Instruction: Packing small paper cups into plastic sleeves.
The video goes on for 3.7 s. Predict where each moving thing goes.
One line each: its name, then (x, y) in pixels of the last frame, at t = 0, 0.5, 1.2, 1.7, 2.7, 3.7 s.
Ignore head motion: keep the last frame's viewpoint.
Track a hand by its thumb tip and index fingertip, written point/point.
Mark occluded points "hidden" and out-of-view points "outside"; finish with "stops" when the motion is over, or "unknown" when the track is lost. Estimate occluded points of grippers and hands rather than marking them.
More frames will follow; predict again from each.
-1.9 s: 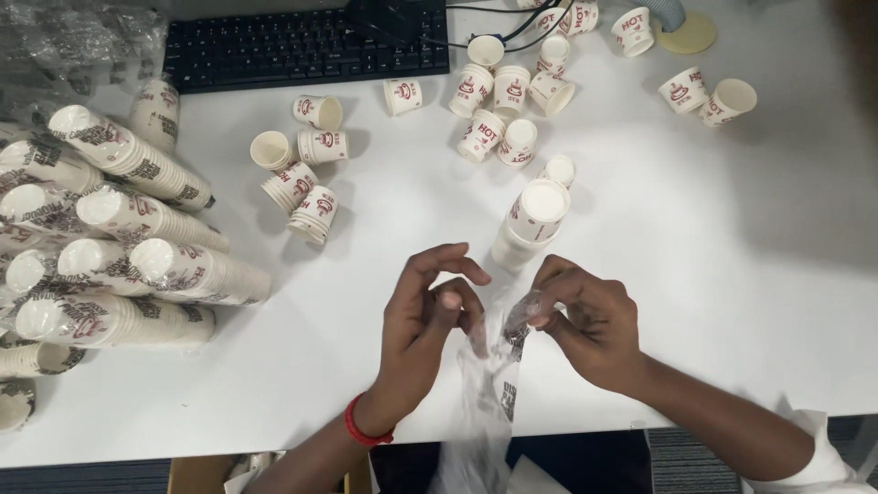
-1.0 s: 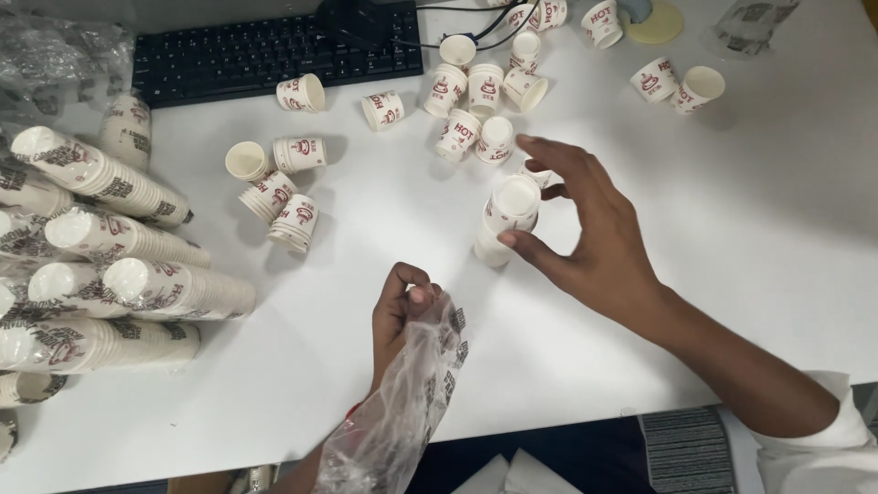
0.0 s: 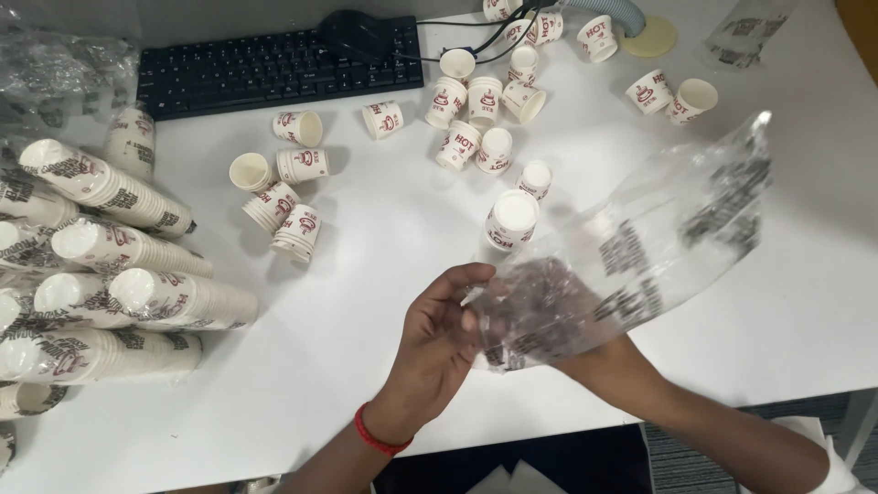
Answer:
clear printed plastic sleeve: (624, 261) (500, 133) (506, 230) (457, 268) (494, 285) (503, 296)
tall stack of paper cups: (509, 224) (509, 224) (502, 245) (462, 272) (499, 292) (509, 300)
left hand: (478, 314)/(492, 274) (480, 222)/(489, 186) (478, 304)/(481, 244) (474, 340)/(458, 352) (469, 306)/(435, 334) (519, 340)/(499, 322)
right hand: (533, 337)/(535, 276) (551, 207)/(540, 187) (514, 295)/(508, 259) (498, 325)/(515, 321) (541, 299)/(541, 315) (527, 318)/(523, 314)

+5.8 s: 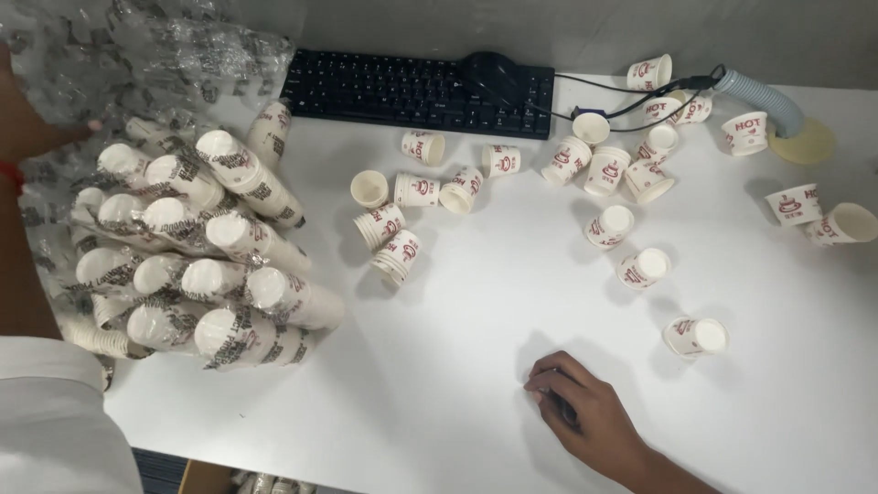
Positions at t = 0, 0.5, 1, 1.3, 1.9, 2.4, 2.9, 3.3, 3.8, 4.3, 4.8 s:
short stack of paper cups: (694, 336) (694, 336) (694, 336) (694, 336) (694, 336) (694, 336) (694, 336) (694, 336) (694, 336) (694, 336) (613, 339)
short stack of paper cups: (395, 257) (395, 257) (395, 257) (417, 274) (478, 321) (537, 366) (575, 360) (559, 331) (553, 339) (563, 340) (563, 340)
short stack of paper cups: (379, 224) (379, 224) (379, 224) (406, 241) (525, 316) (566, 332) (566, 332) (566, 332) (566, 332) (566, 332) (526, 334)
right hand: (537, 400)/(532, 392) (534, 385)/(530, 378) (541, 396)/(534, 387) (545, 396)/(535, 387) (546, 396)/(538, 387) (574, 373)/(567, 362) (650, 327)/(645, 322) (579, 382)/(570, 363) (564, 377)/(559, 359) (701, 330)/(702, 306) (601, 364)/(626, 314)

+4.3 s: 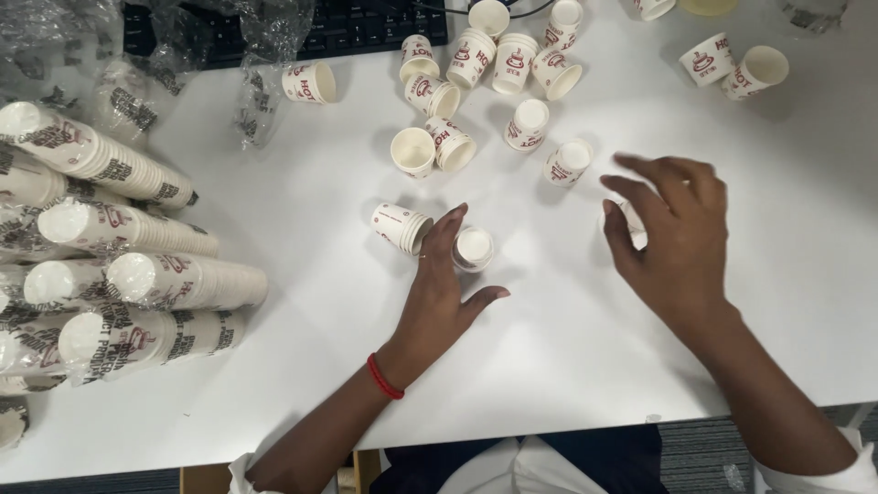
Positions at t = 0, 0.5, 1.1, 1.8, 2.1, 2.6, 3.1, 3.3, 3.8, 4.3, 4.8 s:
short stack of paper cups: (624, 220) (528, 241) hidden hidden hidden hidden hidden hidden hidden hidden hidden
short stack of paper cups: (473, 248) (473, 248) (473, 248) (473, 248) (473, 248) (482, 253) (493, 257) (497, 226) stops
short stack of paper cups: (402, 226) (412, 246) (440, 262) hidden hidden hidden hidden hidden hidden hidden hidden
short stack of paper cups: (413, 151) (413, 151) (413, 151) (405, 150) (411, 193) (422, 227) (493, 242) (508, 202) (508, 202) hidden hidden
short stack of paper cups: (450, 144) (450, 144) (450, 144) (450, 144) (450, 144) (450, 144) (450, 144) (439, 150) (433, 198) (508, 191) hidden
short stack of paper cups: (527, 123) (527, 123) (527, 123) (527, 123) (527, 123) (527, 123) (527, 123) (527, 123) (524, 123) (530, 136) (511, 192)
short stack of paper cups: (568, 162) (568, 162) (568, 162) (534, 177) (500, 235) (482, 243) hidden hidden hidden hidden hidden
left hand: (496, 284)/(458, 217) (411, 274)/(425, 222) (455, 284)/(432, 231) (418, 195)/(405, 153) (432, 203)/(416, 185) (464, 249)/(412, 193) (510, 285)/(504, 175) (457, 175)/(442, 117) (453, 210)/(452, 178) (526, 201)/(502, 148) (526, 237)/(506, 162)
right hand: (609, 212)/(605, 187) (519, 268)/(534, 212) (463, 280)/(465, 216) (533, 197)/(536, 153) (496, 260)/(499, 215) (477, 278)/(493, 205) (488, 281)/(507, 188) (523, 233)/(525, 165) (517, 164)/(513, 132) (519, 159)/(534, 123) (507, 215)/(519, 182)

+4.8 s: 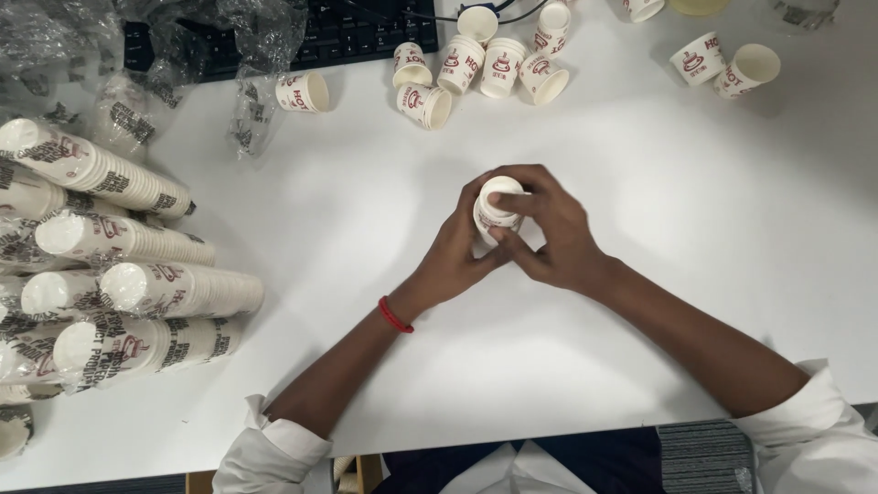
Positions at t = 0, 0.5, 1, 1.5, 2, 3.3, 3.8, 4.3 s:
short stack of paper cups: (481, 235) (481, 235) (481, 235) (489, 246) (494, 253) (496, 245) (492, 249) (503, 254)
short stack of paper cups: (424, 104) (429, 103) (403, 157) (503, 213) (503, 233) (501, 228) hidden hidden
short stack of paper cups: (499, 202) (481, 207) (481, 207) hidden hidden hidden hidden hidden
short stack of paper cups: (501, 67) (501, 67) (501, 67) (501, 67) (485, 80) (532, 172) (499, 225) (515, 221)
left hand: (516, 245)/(495, 172) (431, 143)/(425, 80) (405, 168)/(400, 127) (521, 237)/(517, 180) (529, 271)/(509, 209) (526, 263)/(507, 200) (514, 259)/(502, 201) (438, 219)/(449, 156)
right hand: (495, 224)/(505, 192) (490, 235)/(487, 163) (537, 145)/(519, 144) (513, 168)/(508, 152) (506, 108)/(484, 67) (526, 204)/(548, 134) (488, 259)/(494, 219) (585, 158)/(526, 147)

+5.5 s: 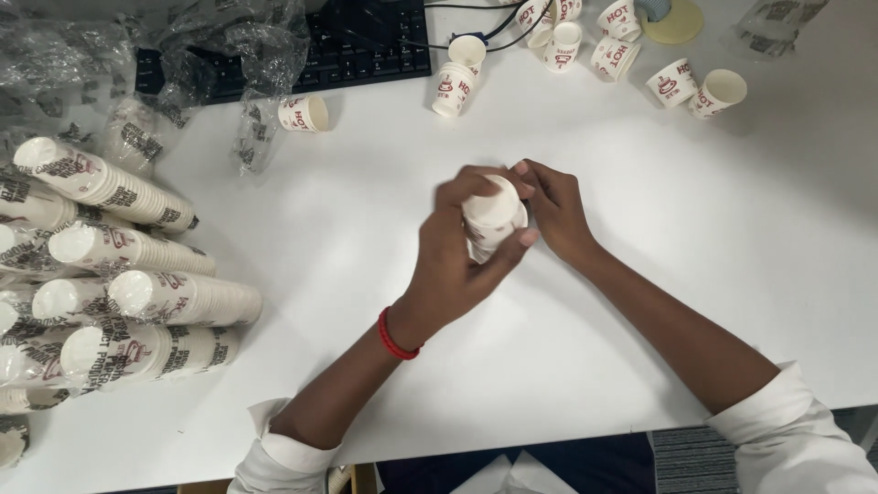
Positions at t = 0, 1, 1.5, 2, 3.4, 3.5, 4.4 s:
white paper cup with red print: (303, 114) (385, 134) (532, 234) (562, 237) hidden hidden hidden
white paper cup with red print: (491, 210) (515, 235) hidden hidden hidden hidden hidden
clear printed plastic sleeve: (265, 100) (265, 100) (265, 100) (265, 100) (265, 100) (265, 100) (403, 298)
left hand: (529, 229)/(493, 185) (401, 141)/(371, 108) (536, 254)/(549, 210) (574, 261)/(589, 197) (443, 204)/(441, 136) (389, 138)/(366, 104) (419, 327)/(418, 305)
right hand: (524, 170)/(512, 191) (519, 168)/(505, 196) (498, 192)/(508, 202) (509, 175)/(518, 205) (565, 157)/(578, 133) (561, 167)/(571, 140) (551, 290)/(552, 276)

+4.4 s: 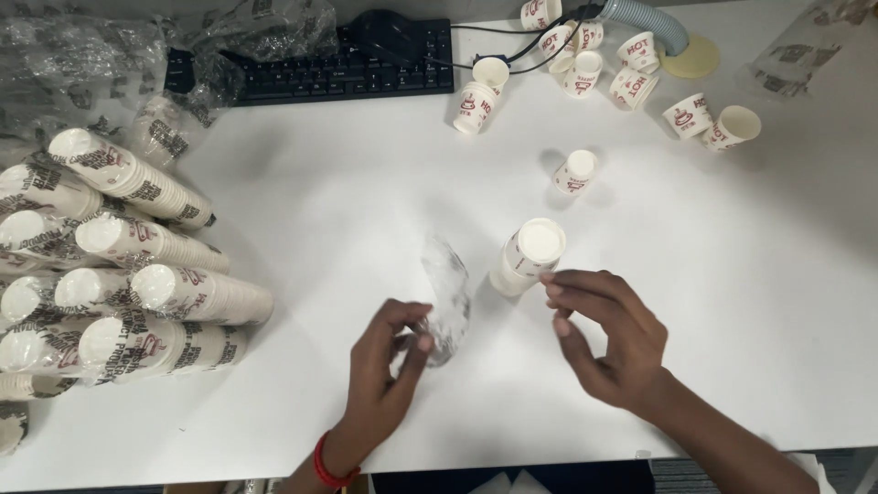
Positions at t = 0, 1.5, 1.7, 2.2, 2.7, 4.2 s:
clear printed plastic sleeve: (443, 299) (523, 393) (491, 335) (529, 179) (540, 258) (529, 235)
left hand: (429, 332)/(430, 310) (508, 300)/(520, 287) (523, 285)/(525, 236) (507, 217)/(510, 221) (511, 269)/(519, 229) (487, 302)/(493, 253)
right hand: (565, 304)/(567, 291) (592, 306)/(596, 289) (610, 259)/(596, 236) (578, 241)/(563, 215) (580, 270)/(562, 236) (540, 300)/(529, 266)

